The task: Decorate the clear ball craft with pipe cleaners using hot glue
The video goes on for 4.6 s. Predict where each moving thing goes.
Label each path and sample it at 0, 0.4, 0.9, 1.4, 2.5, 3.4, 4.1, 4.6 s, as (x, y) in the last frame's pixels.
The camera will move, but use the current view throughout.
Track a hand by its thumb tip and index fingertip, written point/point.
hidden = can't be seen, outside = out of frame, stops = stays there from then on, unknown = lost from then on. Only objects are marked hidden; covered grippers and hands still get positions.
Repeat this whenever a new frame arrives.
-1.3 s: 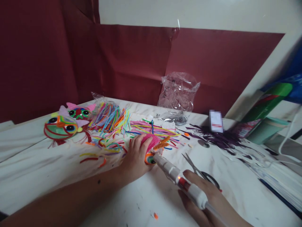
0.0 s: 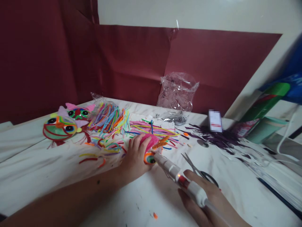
clear ball craft with pink and orange pipe cleaners: (151, 149) (152, 150) (151, 150) (151, 150) (150, 148) (139, 131) (160, 159) (152, 146)
white hot glue gun: (182, 180) (182, 181) (180, 182) (180, 181) (183, 182) (161, 181) stops
dark blue pipe cleaner: (152, 127) (152, 127) (152, 127) (152, 127) (152, 127) (152, 127) (152, 127) (157, 112)
left hand: (152, 158)/(151, 137) (152, 159)/(152, 139) (151, 158)/(152, 139) (151, 159)/(152, 139) (150, 156)/(149, 137) (145, 140)/(130, 124) (159, 179)/(149, 140) (156, 158)/(143, 136)
right hand: (183, 186)/(183, 193) (181, 186)/(182, 194) (183, 186)/(184, 196) (183, 188)/(184, 195) (186, 188)/(182, 193) (178, 172)/(172, 168) (149, 124)/(150, 122) (157, 111)/(157, 110)

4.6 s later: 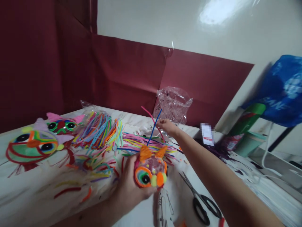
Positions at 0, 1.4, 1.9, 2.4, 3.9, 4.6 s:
clear ball craft with pink and orange pipe cleaners: (151, 169) (149, 168) (148, 168) hidden (155, 177) (153, 175)
pink pipe cleaner: (152, 118) (160, 168) (147, 206) (173, 191) (209, 191) (208, 197)
dark blue pipe cleaner: (154, 127) hidden (184, 167) stops
right hand: (153, 125)/(153, 123) (172, 173)/(168, 175) (156, 175)/(154, 176) (137, 196)/(136, 206) (163, 177)/(161, 181) (163, 178)/(158, 178)

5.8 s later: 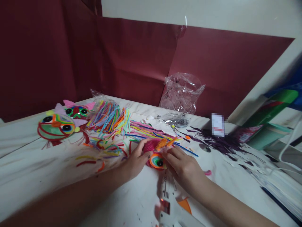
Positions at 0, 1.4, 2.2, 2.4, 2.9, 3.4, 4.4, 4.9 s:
clear ball craft with pink and orange pipe cleaners: (158, 154) (153, 150) stops
pink pipe cleaner: (207, 173) (200, 165) (196, 158) (194, 157) (193, 156) (198, 157) (190, 138) (186, 137)
right hand: (165, 159)/(161, 160) (161, 154)/(158, 156) (164, 154)/(159, 158) (162, 154)/(159, 159) (163, 154)/(158, 153) (168, 157)/(162, 159) (163, 155)/(159, 161) (167, 151)/(163, 157)

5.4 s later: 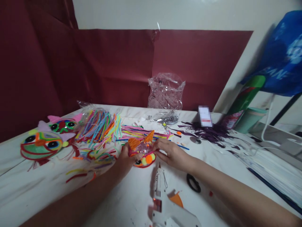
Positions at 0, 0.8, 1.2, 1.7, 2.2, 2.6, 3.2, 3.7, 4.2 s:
pink pipe cleaner: (155, 149) (158, 148) (161, 150) (155, 151) (153, 154) (177, 148) (167, 139) stops
right hand: (155, 152)/(153, 154) (158, 154)/(160, 157) (157, 155)/(161, 157) (156, 153)/(155, 156) (154, 155)/(152, 157) (153, 157)/(151, 159) (155, 154)/(152, 155) (153, 157)/(151, 154) (154, 159)/(145, 155)

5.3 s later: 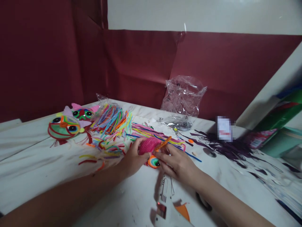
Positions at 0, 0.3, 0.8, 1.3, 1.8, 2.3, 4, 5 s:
pink pipe cleaner: (180, 146) (180, 146) (180, 145) (180, 145) (180, 145) (180, 144) (160, 151) (191, 161)
left hand: (150, 154)/(148, 140) (150, 153)/(148, 140) (149, 153)/(148, 140) (150, 152)/(148, 140) (151, 150)/(147, 138) (148, 146)/(147, 138) (153, 151)/(147, 137) (155, 157)/(146, 138)
right hand: (162, 160)/(153, 156) (162, 161)/(153, 155) (163, 161)/(153, 154) (162, 161)/(152, 154) (163, 158)/(153, 153) (163, 155)/(155, 150) (162, 153)/(159, 154) (162, 155)/(162, 161)

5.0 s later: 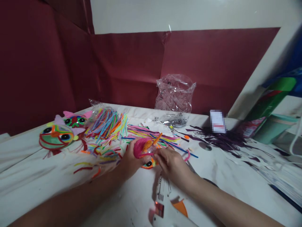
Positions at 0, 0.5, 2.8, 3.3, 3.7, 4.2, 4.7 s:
white hot glue gun: (164, 208) (164, 208) (197, 192) (184, 180) stops
pink pipe cleaner: (185, 158) (182, 153) (169, 147) (169, 152) stops
left hand: (150, 157)/(142, 140) (150, 158)/(142, 139) (142, 146)/(140, 138) (145, 149)/(140, 139) stops
right hand: (156, 155)/(158, 161) (156, 156)/(151, 155) (198, 198)/(189, 193) (183, 187)/(184, 191) (182, 187)/(179, 188) (181, 186)/(179, 188) (179, 187)/(179, 189)

